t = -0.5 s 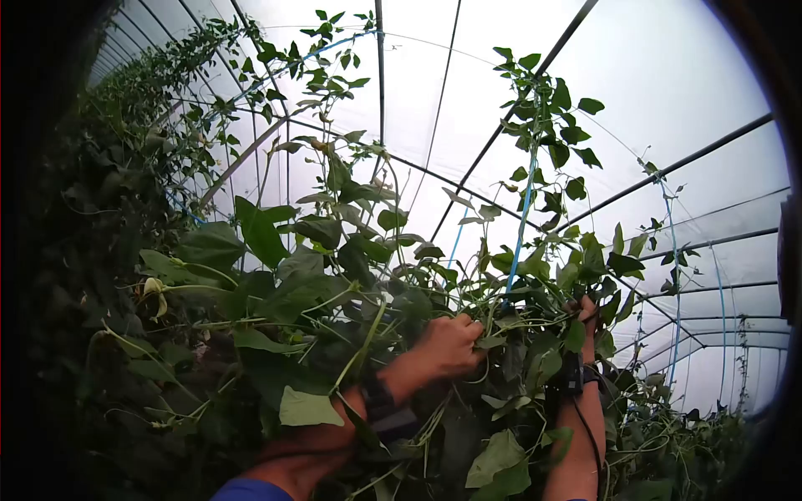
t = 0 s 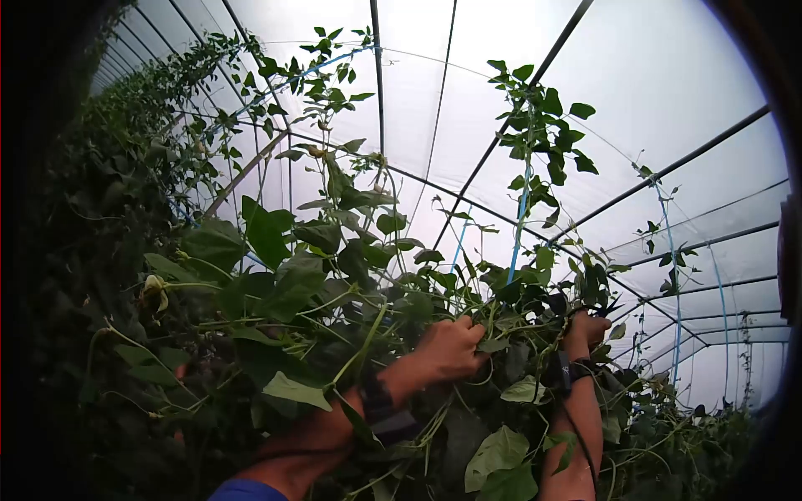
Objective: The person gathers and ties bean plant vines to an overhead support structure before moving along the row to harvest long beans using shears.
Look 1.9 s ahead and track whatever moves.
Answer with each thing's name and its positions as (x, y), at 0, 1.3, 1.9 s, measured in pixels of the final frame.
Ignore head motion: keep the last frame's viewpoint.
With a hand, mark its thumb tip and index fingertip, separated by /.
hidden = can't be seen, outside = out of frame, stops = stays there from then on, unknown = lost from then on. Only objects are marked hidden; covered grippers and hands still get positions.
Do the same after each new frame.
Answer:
bunch of leafy bean vines: (516, 313) (524, 310) (508, 336)
small dark shears: (597, 311) (602, 328) (605, 409)
left hand: (490, 348)/(476, 337) (482, 349)/(483, 333) (465, 414)/(472, 405)
right hand: (581, 304)/(597, 319) (583, 326)/(598, 317) (594, 390)/(594, 380)

